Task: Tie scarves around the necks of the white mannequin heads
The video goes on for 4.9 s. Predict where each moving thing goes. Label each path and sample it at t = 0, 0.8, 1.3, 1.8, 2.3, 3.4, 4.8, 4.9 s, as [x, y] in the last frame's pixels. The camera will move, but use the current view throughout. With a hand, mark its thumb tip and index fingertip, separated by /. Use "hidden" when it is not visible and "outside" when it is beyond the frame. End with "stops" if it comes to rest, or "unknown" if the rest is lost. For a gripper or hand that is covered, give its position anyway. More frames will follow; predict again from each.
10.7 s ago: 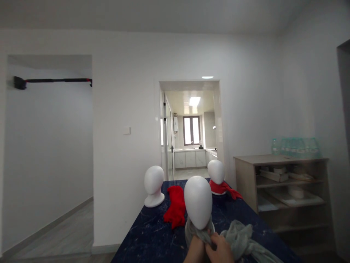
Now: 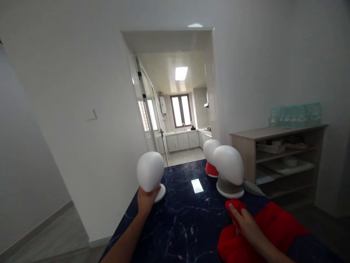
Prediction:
white mannequin head: [151, 174] [188, 203] stops
red scarf: [262, 232] [266, 233] [267, 232] [263, 247] [256, 251] outside [229, 150] [222, 165]
left hand: [158, 187]/[147, 182] [202, 219]/[184, 213] [194, 253]/[180, 240] [215, 261]/[225, 261] [203, 262]/[195, 254] outside unknown
right hand: [230, 204]/[236, 220] [239, 202]/[234, 200] [237, 202]/[233, 206] [225, 262]/outside [224, 246]/[225, 249] outside [235, 157]/[244, 163] [218, 163]/[220, 168]

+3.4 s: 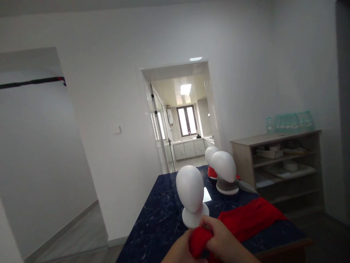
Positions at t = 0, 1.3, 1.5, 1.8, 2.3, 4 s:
red scarf: [240, 223] [221, 154] [214, 165] [215, 208] [213, 212] [203, 213]
right hand: [201, 242]/[200, 235] [225, 159]/[231, 164] [213, 164]/[215, 168] unknown

